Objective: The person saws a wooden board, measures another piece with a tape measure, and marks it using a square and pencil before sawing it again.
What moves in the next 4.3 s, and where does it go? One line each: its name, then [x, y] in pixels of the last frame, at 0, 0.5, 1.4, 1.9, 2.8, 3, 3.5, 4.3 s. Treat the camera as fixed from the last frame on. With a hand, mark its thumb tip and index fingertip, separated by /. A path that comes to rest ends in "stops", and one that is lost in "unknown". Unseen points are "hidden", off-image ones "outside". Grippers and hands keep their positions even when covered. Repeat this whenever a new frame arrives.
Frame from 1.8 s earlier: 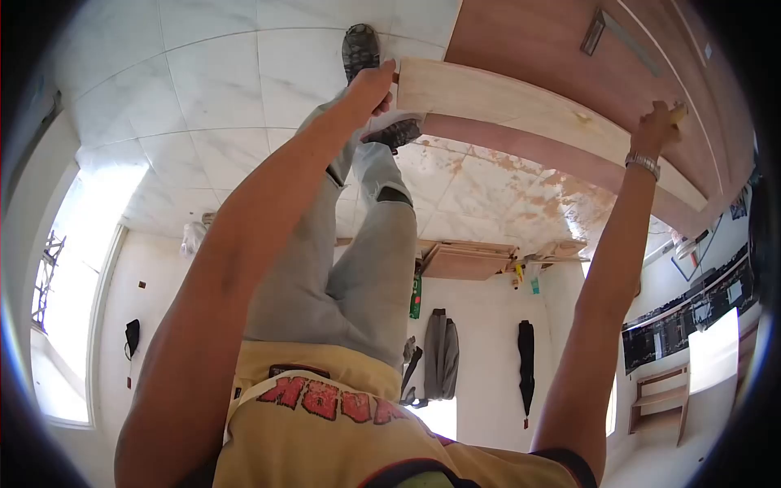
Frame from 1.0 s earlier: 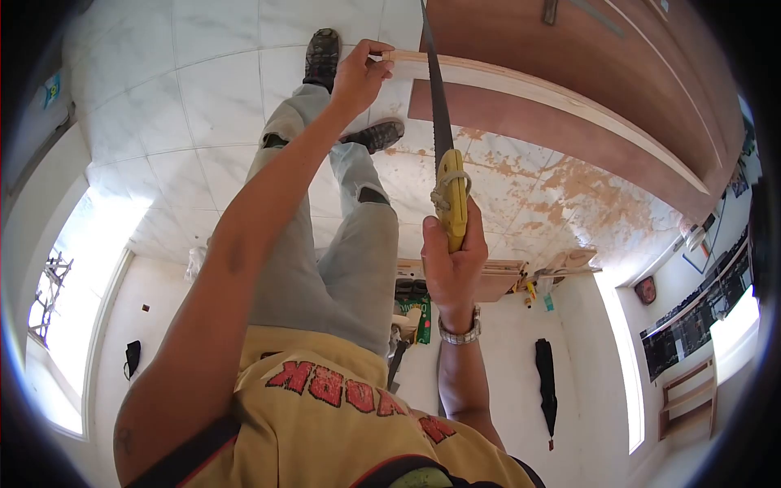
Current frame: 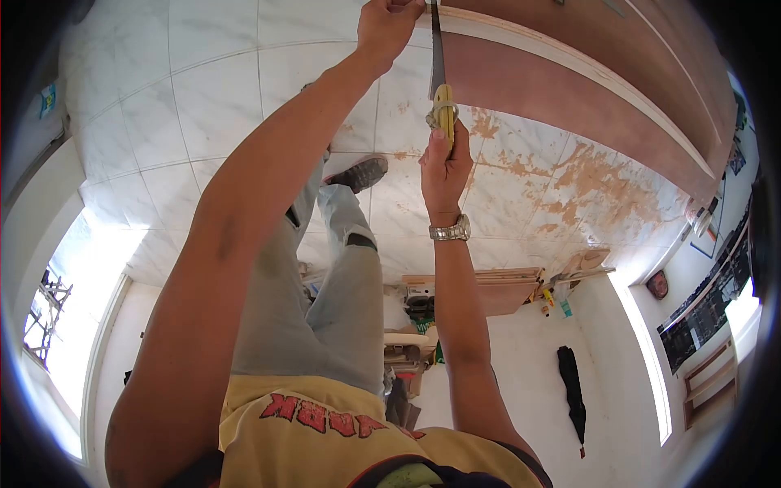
hand saw with yellow handle: [442, 85] [430, 97] [426, 91] [426, 94] [428, 79] [420, 148] [429, 107] [429, 56]
long plywood board with one pale face: [592, 67] [582, 75] [591, 83] [590, 80] [591, 78] [596, 80] [613, 84] [583, 69]
left hand: [421, 2]/[416, 7] [418, 10]/[415, 15] [418, 11]/[411, 10] [419, 10]/[414, 12] [422, 11]/[414, 13] [420, 14]/[413, 17] [531, 30]/[523, 11] [515, 41]/[520, 43]
right hand: [436, 134]/[441, 118] [428, 140]/[426, 127] [417, 132]/[426, 116] [417, 135]/[429, 118] [419, 118]/[426, 104] [413, 178]/[425, 158] [425, 120]/[426, 111] [419, 172]/[423, 166]

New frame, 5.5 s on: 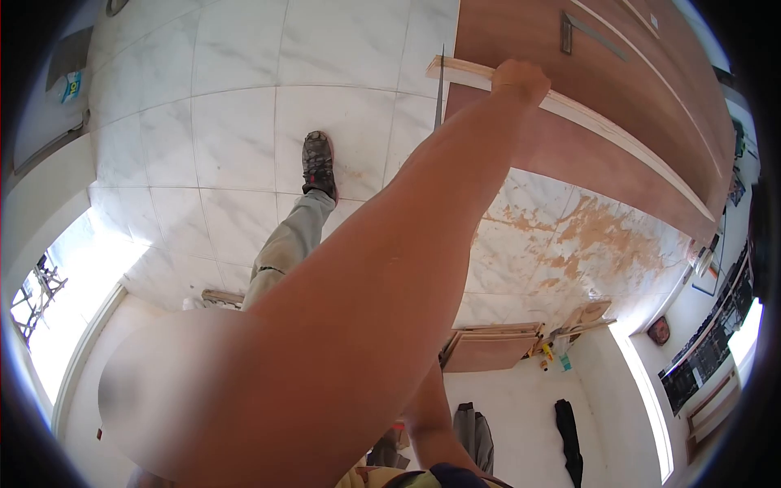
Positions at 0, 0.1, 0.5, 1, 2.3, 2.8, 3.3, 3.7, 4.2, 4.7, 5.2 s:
hand saw with yellow handle: [439, 104] [439, 107] [439, 107] [439, 104] [435, 105] [352, 179] [489, 359] [550, 232] [501, 144] [484, 148] [485, 143]
long plywood board with one pale face: [598, 124] [596, 124] [596, 126] [598, 125] [596, 129] [603, 149] [593, 185] [554, 143] [559, 144] [531, 141] [520, 135]
left hand: [522, 94]/[528, 96] [519, 94]/[525, 95] [522, 94]/[528, 95] [523, 90]/[528, 90] [520, 94]/[527, 92] [520, 115]/[526, 105] [499, 142]/[507, 113] [418, 122]/[407, 122] [413, 134]/[417, 134] [412, 133]/[417, 131] [413, 127]/[414, 136]
right hand: [416, 233]/[428, 220] [417, 228]/[429, 213] [428, 239]/[432, 225] [415, 215]/[436, 208] [412, 221]/[419, 212] [361, 283]/[374, 261] [480, 388]/[477, 387] [559, 290]/[556, 270] [549, 179]/[538, 171] [526, 168]/[516, 159] [522, 159]/[513, 152]

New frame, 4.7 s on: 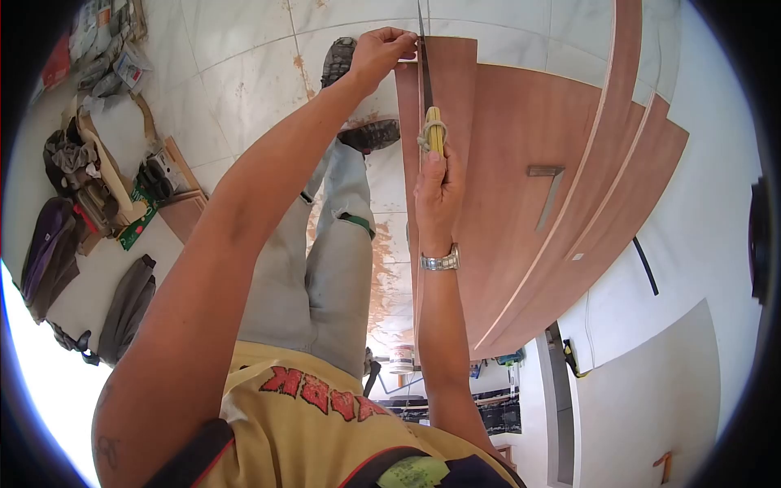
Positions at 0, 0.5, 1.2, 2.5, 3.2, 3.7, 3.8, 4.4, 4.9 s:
hand saw with yellow handle: [431, 107] [430, 109] [428, 107] [427, 80] [427, 70] [427, 76] [427, 77] [428, 88] [425, 78]
long plywood board with one pale face: [459, 152] [457, 141] [462, 143] [462, 135] [466, 123] [464, 130] stops
left hand: [415, 35]/[414, 41] [418, 36]/[405, 40] [450, 47]/[470, 38] [444, 47]/[473, 43] [439, 41]/[469, 41] [442, 36]/[470, 39] [436, 36]/[464, 40] [438, 41]/[465, 43] [438, 46]/[461, 41]
right hand: [431, 156]/[429, 143] [431, 150]/[431, 139] [426, 146]/[436, 127] [427, 116]/[435, 99] [430, 103]/[435, 87] [428, 109]/[434, 93] [429, 110]/[435, 94] [432, 124]/[438, 107] [427, 108]/[434, 92]

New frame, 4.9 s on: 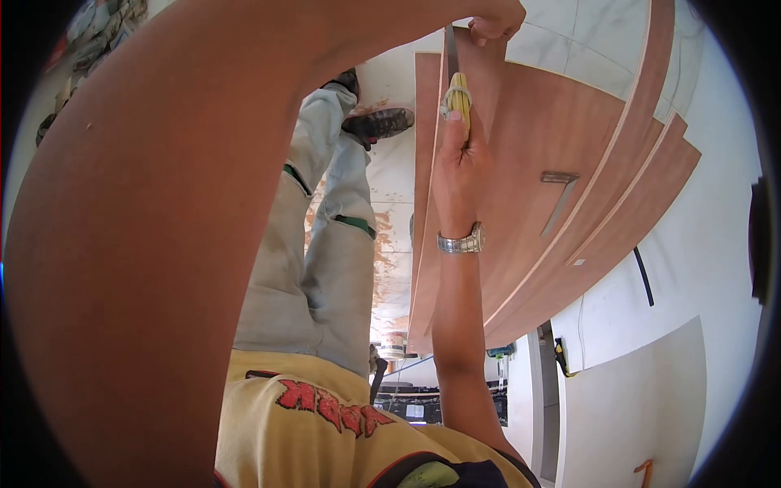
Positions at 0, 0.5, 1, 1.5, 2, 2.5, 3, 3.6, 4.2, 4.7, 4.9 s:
hand saw with yellow handle: [455, 76] [455, 77] [456, 80] [457, 72] [457, 70] [434, 102] [474, 292] [516, 166] [496, 68] stops
long plywood board with one pale face: [488, 134] [485, 136] [485, 135] [488, 129] [487, 126] [467, 139] [468, 166] [449, 155] [454, 144] stops
left hand: [466, 39]/[491, 36] [470, 37]/[497, 38] [461, 34]/[482, 36] [474, 39]/[483, 38] [472, 43]/[477, 43] [493, 41]/[486, 29] [466, 28]/[455, 30] [435, 34]/[457, 25] [465, 20]/[454, 20] [470, 25]/[458, 25] [470, 27]/[459, 25]
right hand: [456, 110]/[463, 92] [452, 120]/[459, 100] [454, 122]/[460, 104] [456, 112]/[464, 96] [457, 114]/[464, 97] [439, 152]/[448, 124] [476, 345]/[454, 336] [518, 230]/[516, 200] [502, 118]/[504, 101] [490, 113]/[500, 90] [491, 113]/[502, 90]

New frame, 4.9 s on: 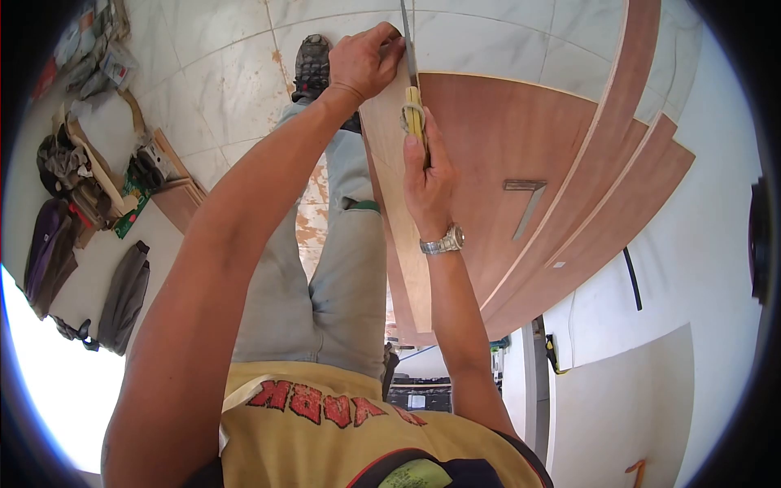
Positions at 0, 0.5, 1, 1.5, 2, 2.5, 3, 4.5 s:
hand saw with yellow handle: [412, 87] [418, 110] [422, 111] [419, 92] [418, 86] [414, 72] [428, 115] [414, 31]
long plywood board with one pale face: [392, 165] [397, 165] [397, 164] [396, 162] [394, 160] [390, 148] [395, 146] [378, 112]
right hand: [410, 139]/[429, 110] [417, 160]/[433, 130] [421, 164]/[433, 138] [420, 147]/[427, 128] [417, 136]/[431, 113] [412, 120]/[422, 104] [427, 170]/[444, 144] [403, 62]/[427, 61]

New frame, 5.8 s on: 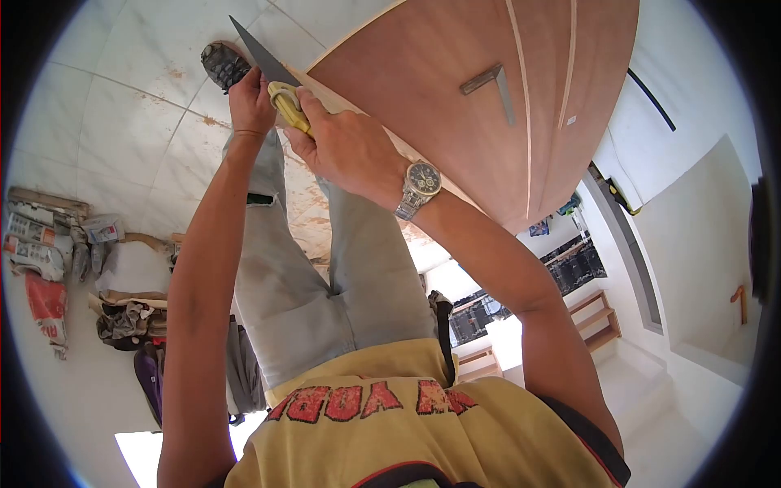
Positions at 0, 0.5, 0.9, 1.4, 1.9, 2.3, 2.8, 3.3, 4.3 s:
hand saw with yellow handle: [281, 83] [288, 115] [296, 110] [268, 96] [269, 95] [264, 81] [255, 70] [256, 80] [282, 105]
long plywood board with one pale face: [400, 146] [315, 140] [327, 145] [333, 149] [321, 147] [311, 140] [305, 140] [320, 148] [322, 144]
left hand: [267, 70]/[273, 64] [268, 62]/[272, 74] [269, 62]/[279, 76] [272, 63]/[281, 74] [268, 63]/[274, 76] [269, 63]/[273, 72] [270, 69]/[279, 69] [271, 67]/[280, 79] [277, 67]/[282, 79]
right hand: [294, 134]/[313, 96] [309, 170]/[323, 129] [327, 161]/[330, 137] [299, 141]/[301, 116] [291, 138]/[299, 106] [284, 122]/[295, 88] [268, 116]/[288, 81] [286, 126]/[294, 101] [301, 147]/[310, 114]

